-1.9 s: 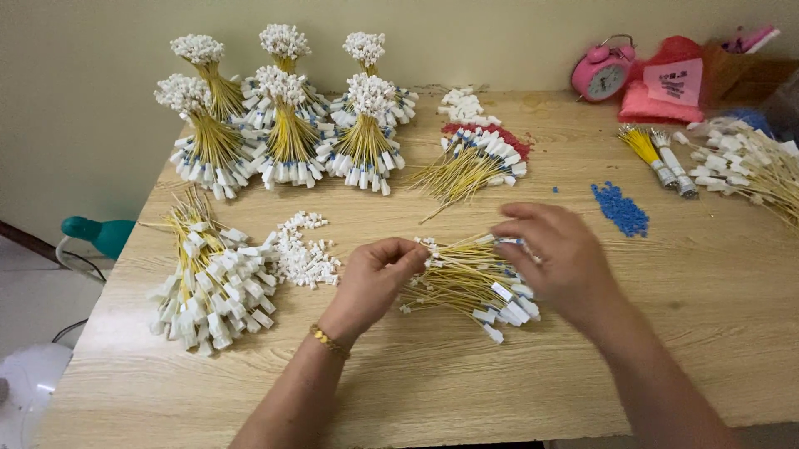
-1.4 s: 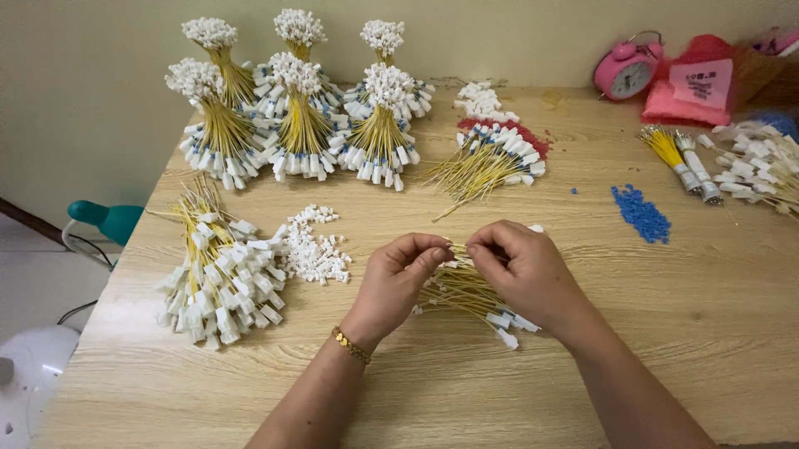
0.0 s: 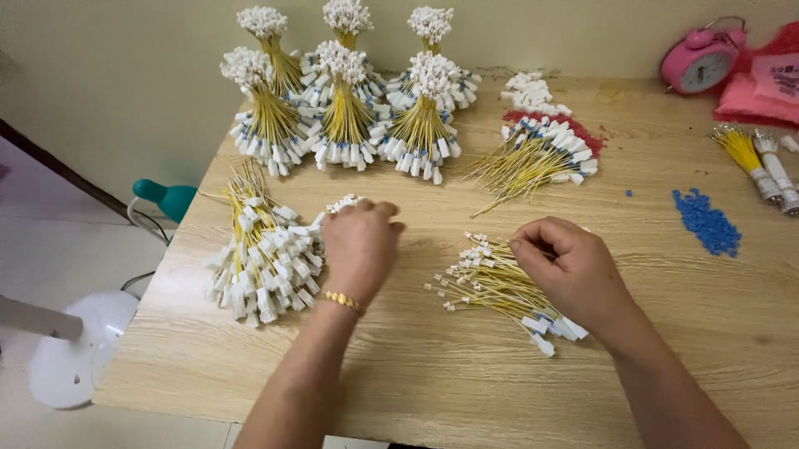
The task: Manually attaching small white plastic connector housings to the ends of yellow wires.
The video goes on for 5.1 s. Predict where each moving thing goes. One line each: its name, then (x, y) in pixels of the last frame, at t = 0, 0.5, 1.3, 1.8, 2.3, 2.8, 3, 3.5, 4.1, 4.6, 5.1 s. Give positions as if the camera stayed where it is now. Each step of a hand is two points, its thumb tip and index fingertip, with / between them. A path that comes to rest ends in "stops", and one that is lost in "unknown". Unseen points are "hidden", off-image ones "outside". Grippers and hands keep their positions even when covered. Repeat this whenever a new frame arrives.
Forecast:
left hand: (400, 228)/(392, 217) (399, 222)/(396, 227) (492, 236)/(498, 238) (490, 236)/(498, 238) (486, 236)/(493, 238) (475, 228)/(486, 229) (475, 228)/(487, 229) (478, 229)/(492, 231) (478, 230)/(490, 233) (479, 234)/(490, 235) (484, 236)/(493, 238)

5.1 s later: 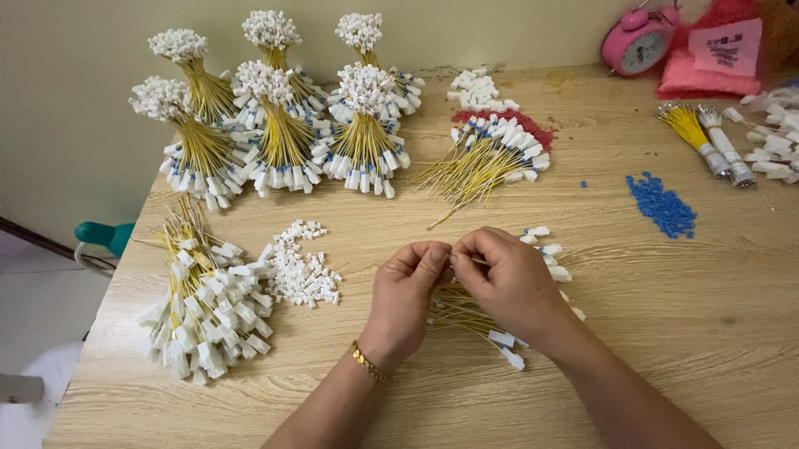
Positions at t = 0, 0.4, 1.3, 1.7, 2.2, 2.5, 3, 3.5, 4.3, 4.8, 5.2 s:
yellow wire with white plug: hidden hidden hidden (474, 138) (466, 200) (487, 270) (485, 269) (463, 268) (457, 272) (467, 269) (483, 260)
left hand: (438, 250)/(449, 251) (439, 246)/(448, 241) (445, 258)/(445, 254) (442, 261)/(442, 251) (462, 241)/(444, 203) (475, 278)/(484, 271) (450, 272)/(454, 272) (442, 276)/(454, 267) (440, 277)/(444, 281) (346, 284)/(342, 278) (411, 255)/(415, 252)
right hand: (455, 258)/(462, 260) (455, 251)/(464, 253) (497, 143)/(499, 141) (479, 139)/(473, 132) (492, 219)/(491, 193) (501, 287)/(495, 264) (502, 292)/(502, 257) (465, 275)/(467, 273) (463, 280)/(471, 275) (473, 275)/(476, 277) (487, 267)/(487, 271)

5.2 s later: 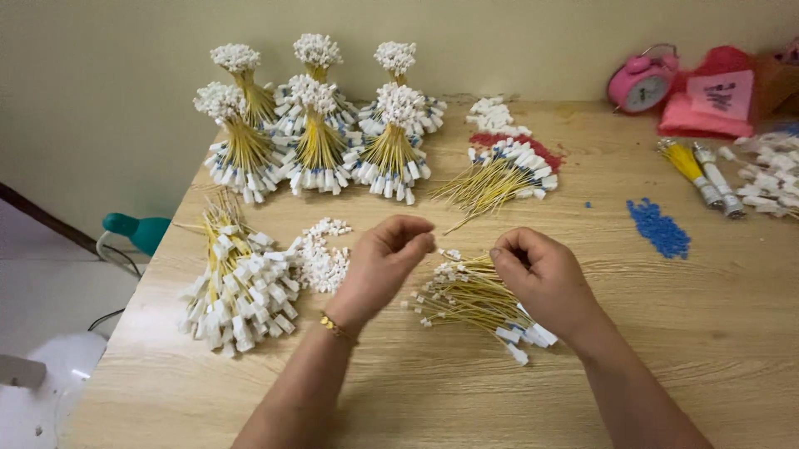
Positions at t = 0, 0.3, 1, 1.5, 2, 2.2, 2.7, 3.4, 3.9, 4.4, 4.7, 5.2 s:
yellow wire with white plug: hidden hidden hidden hidden hidden (536, 186) (528, 173) (501, 253) (476, 271) stops
small white connector housing: (432, 233) (465, 247) (471, 257) (470, 255) hidden hidden hidden hidden hidden hidden hidden hidden
left hand: (429, 244)/(431, 242) (455, 246)/(465, 244) (455, 250)/(469, 254) (461, 253)/(473, 258) (461, 262)/(458, 252) (463, 265)/(460, 257) (455, 238)/(445, 213) (438, 264)/(442, 266) (455, 272)/(462, 271) (450, 269)/(459, 266) (452, 266)/(457, 269) (353, 255)/(336, 248)
right hand: (496, 256)/(496, 261) (499, 260)/(500, 265) (484, 261)/(491, 265) (477, 259)/(487, 261) (567, 174)/(563, 168) (549, 185)/(545, 171) (573, 177)/(577, 161) (570, 258)/(570, 242) (475, 281)/(476, 269) (483, 274)/(484, 274) (476, 278)/(479, 276) (477, 274)/(479, 274)

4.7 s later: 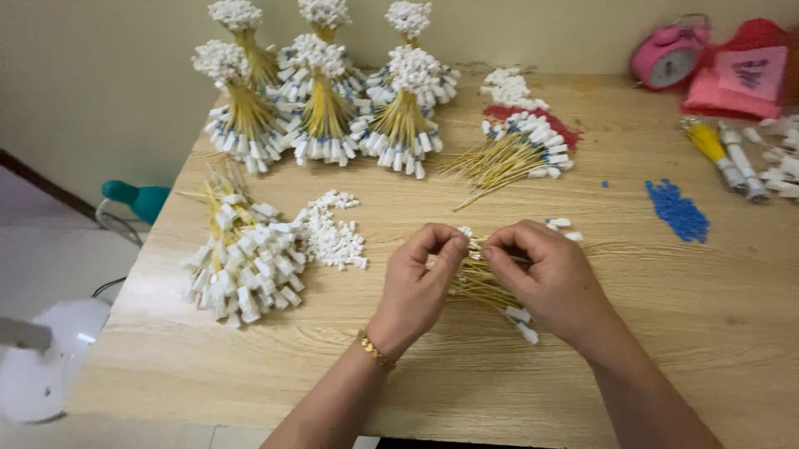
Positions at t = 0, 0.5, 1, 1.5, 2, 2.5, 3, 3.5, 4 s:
bundle of yellow wires with connectors on both ends: (489, 284) (489, 284) (489, 284) (489, 284) (489, 284) (489, 284) (489, 284) (489, 284) (507, 275)
yellow wire with white plug: (481, 246) (481, 246) (493, 246) (502, 252) (501, 253) (505, 254) (505, 254) (502, 256) hidden
left hand: (460, 242)/(465, 246) (356, 231)/(339, 223) (409, 229)/(405, 225) (467, 255)/(473, 243) (466, 254)/(474, 244) (466, 255)/(474, 246) (466, 253)/(474, 245) (471, 257)/(478, 248) (446, 257)/(455, 249)
right hand: (486, 255)/(489, 254) (485, 252)/(487, 252) (498, 253)/(500, 256) (510, 255)/(509, 257) (503, 258)/(503, 260) (503, 260)/(510, 259) (499, 258)/(508, 256) (493, 258)/(499, 256) (472, 305)/(486, 238)

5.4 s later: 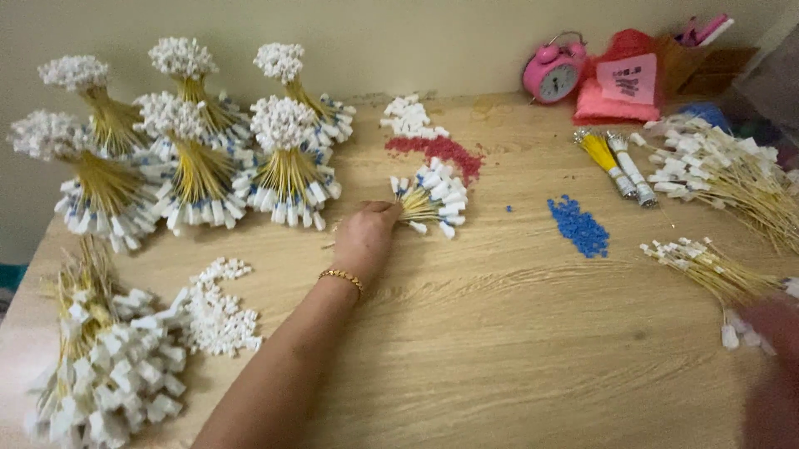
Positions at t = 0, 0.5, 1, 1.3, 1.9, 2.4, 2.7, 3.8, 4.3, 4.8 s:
bundle of yellow wires with connectors on both ends: (724, 277) (619, 359) stops
bundle of yellow wires with bare terminals: (412, 203) (404, 261) (402, 267) (397, 271) stops
yellow wire with white plug: hidden hidden hidden (427, 316) (426, 322) (406, 320) (406, 324) (409, 329) (406, 333) (406, 335)
left hand: (395, 222)/(401, 212) (394, 284)/(398, 258) (431, 266)/(427, 262) (432, 333)/(432, 315) (381, 334)/(386, 332) (377, 325)/(390, 315) (378, 329)/(389, 321) (260, 335)/(256, 327) (284, 327)/(282, 323) (376, 338)/(381, 326)

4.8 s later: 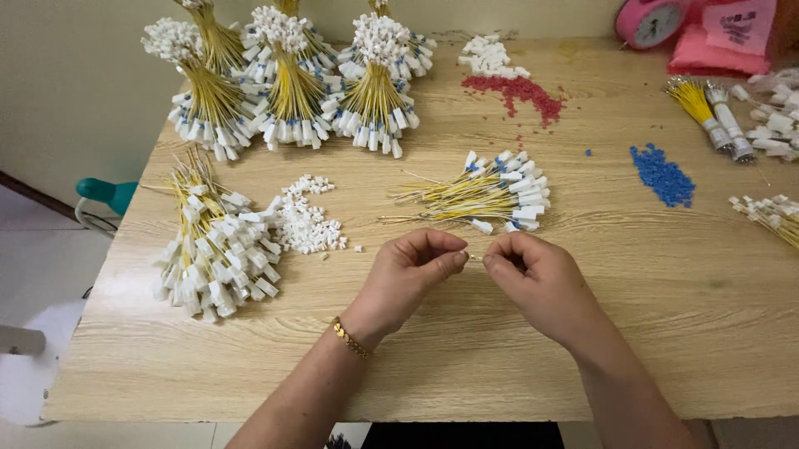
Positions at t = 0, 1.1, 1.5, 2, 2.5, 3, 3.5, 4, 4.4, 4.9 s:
yellow wire with white plug: (484, 259) (479, 255) (482, 260) (481, 261) (478, 253) (481, 254) (489, 261) (487, 262) (477, 270) (492, 293)
left hand: (458, 258)/(461, 249) (457, 258)/(462, 257) (456, 260)/(461, 259) (457, 261)/(461, 260) (453, 257)/(457, 251) (446, 252)/(455, 243) (449, 254)/(460, 244) (452, 258)/(461, 252) (455, 271)/(460, 263) (447, 272)/(442, 262)
right hand: (490, 262)/(490, 266) (484, 257)/(484, 261) (481, 263)/(484, 265) (479, 264)/(481, 266) (480, 258)/(480, 260) (484, 258)/(483, 262) (480, 261)/(486, 264) (473, 266)/(482, 262) (482, 261)/(487, 261) (486, 235)/(499, 230)

